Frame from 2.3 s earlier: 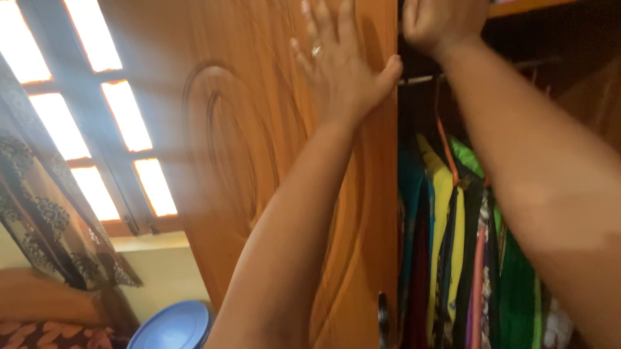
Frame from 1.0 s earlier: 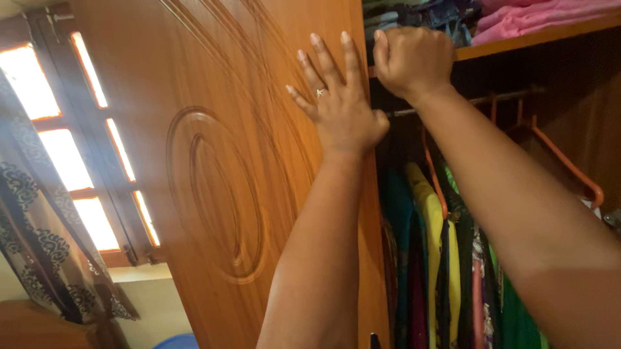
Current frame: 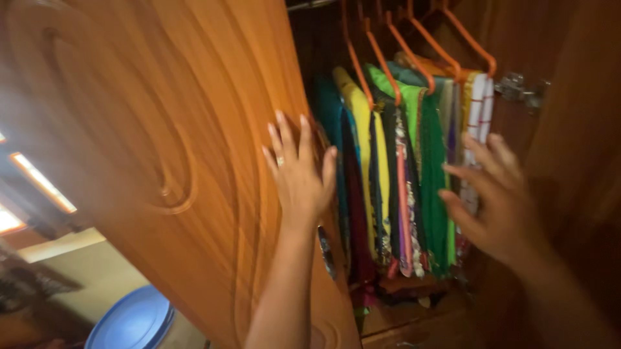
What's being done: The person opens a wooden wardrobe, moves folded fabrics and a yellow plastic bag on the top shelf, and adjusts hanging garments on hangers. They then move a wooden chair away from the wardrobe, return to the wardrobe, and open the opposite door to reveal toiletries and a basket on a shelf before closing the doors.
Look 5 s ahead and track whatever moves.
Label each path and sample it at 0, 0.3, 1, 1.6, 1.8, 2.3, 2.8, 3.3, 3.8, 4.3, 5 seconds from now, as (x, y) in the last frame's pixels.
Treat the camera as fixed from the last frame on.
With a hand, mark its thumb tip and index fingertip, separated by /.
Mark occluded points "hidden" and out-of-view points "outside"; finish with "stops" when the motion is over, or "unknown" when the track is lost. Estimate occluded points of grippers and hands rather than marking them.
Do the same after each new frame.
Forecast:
wooden wardrobe door with mirror: (577, 184) (577, 184) (512, 247) (405, 197) (396, 204) (412, 164) stops
narrow carved wooden wardrobe door: hidden hidden hidden hidden hidden (557, 181) (565, 176) (595, 168) outside outside outside
left hand: (330, 150)/(300, 116) (345, 236)/(331, 210) (326, 292)/(320, 264) (287, 306)/(280, 278) (305, 310)/(301, 282) (381, 308)/(376, 280) (497, 303)/(477, 279) outside/(618, 292) outside outside/(581, 292) (612, 303)/(572, 252)

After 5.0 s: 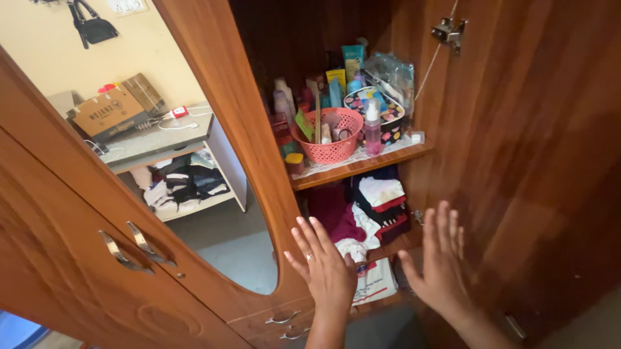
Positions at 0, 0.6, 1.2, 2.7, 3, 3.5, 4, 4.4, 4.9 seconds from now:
pink spray bottle with white top: (373, 129) (373, 129) (360, 117) (308, 50) (309, 71) (311, 72) (309, 57) (315, 74) hidden
left hand: (347, 256)/(310, 219) (311, 263)/(308, 231) (284, 235)/(284, 215) (245, 157)/(245, 155) (243, 157)/(243, 157) (242, 157)/(243, 157) (243, 160)/(243, 160) (246, 160)/(246, 157) (246, 159)/(247, 157)
right hand: (400, 252)/(429, 206) (369, 146)/(381, 109) (361, 113)/(382, 88) (305, 52)/(317, 22) (307, 70)/(321, 43) (308, 70)/(321, 47) (310, 57)/(323, 32) (315, 76)/(316, 61) (315, 72)/(313, 62)

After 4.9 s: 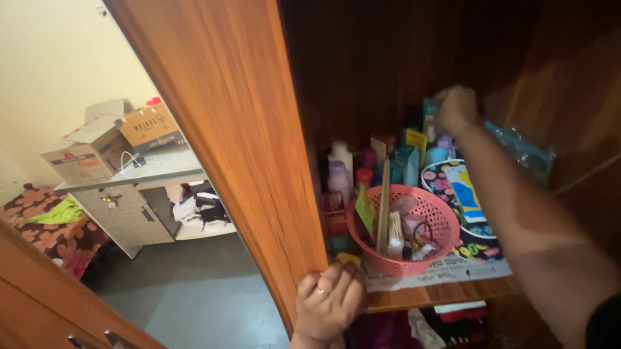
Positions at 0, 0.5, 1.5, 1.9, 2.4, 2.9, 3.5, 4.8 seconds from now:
small jar with yellow lid: (349, 263) (354, 266) (364, 273) (496, 296) (565, 290) (555, 265) (554, 274) hidden
blue and yellow flat packet: (465, 192) (465, 192) (465, 192) (465, 192) (465, 192) (465, 192) (465, 192) (490, 204)
left hand: (356, 276)/(358, 274) (365, 282)/(366, 281) (356, 294)/(358, 293) (369, 302)/(370, 294) (402, 290)/(390, 263) (402, 288)/(392, 262) (397, 288)/(388, 262) (398, 288)/(393, 265)
right hand: (437, 122)/(438, 107) (440, 161)/(431, 155) (368, 291)/(367, 268) (479, 304)/(497, 288) (541, 290)/(570, 282) (541, 266)/(574, 260) (532, 278)/(567, 271) (502, 204)/(512, 196)

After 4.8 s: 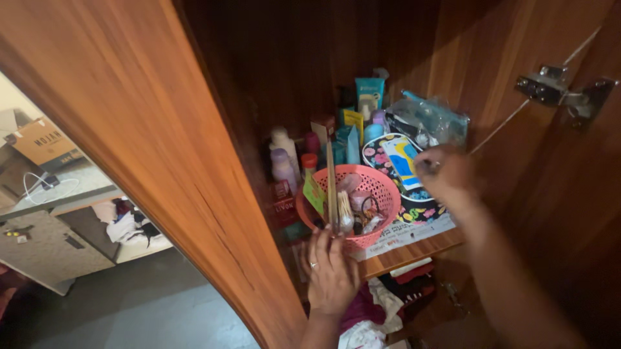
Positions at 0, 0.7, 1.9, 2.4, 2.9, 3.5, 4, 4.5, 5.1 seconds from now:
narrow carved wooden wardrobe door: (577, 218) (577, 218) (577, 218) (577, 218) (577, 218) (577, 218) (577, 218) (577, 218) outside
black floral cosmetic pouch: (403, 179) (408, 180) (418, 178) stops
blue and yellow flat packet: (405, 162) (406, 161) (419, 157) stops
left hand: (347, 255)/(338, 235) (346, 258)/(337, 235) (347, 262)/(333, 238) (346, 257)/(328, 235) (352, 256)/(337, 235) (350, 260)/(334, 226) (345, 267)/(328, 232) outside/(336, 332) outside
right hand: (418, 162)/(425, 154) (436, 163)/(432, 156) (412, 218)/(425, 209) (409, 218)/(424, 208) (403, 227)/(411, 208) (403, 232)/(411, 203) (447, 323)/(484, 296) outside outside

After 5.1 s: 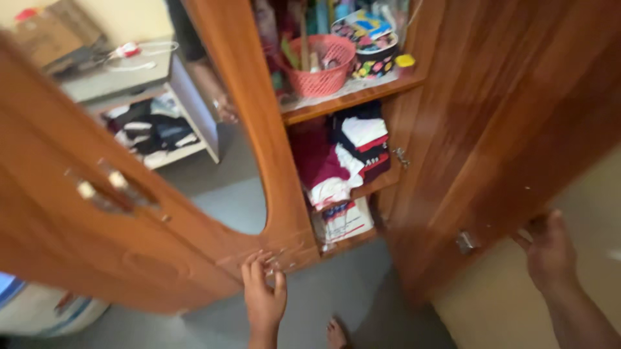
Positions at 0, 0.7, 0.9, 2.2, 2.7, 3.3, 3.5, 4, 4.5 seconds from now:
narrow carved wooden wardrobe door: (500, 136) (380, 102) (364, 93) (324, 114) (324, 114) (324, 114) (324, 114) (324, 114) hidden
left hand: (278, 270)/(269, 258) (239, 263)/(232, 252) (233, 239)/(226, 225) (290, 251)/(282, 234) (335, 277)/(330, 258) outside/(462, 329) outside outside outside
right hand: (561, 214)/(534, 202) (323, 197)/(352, 161) (306, 186)/(333, 144) (344, 254)/(364, 211) (397, 286)/(413, 246) outside outside outside outside

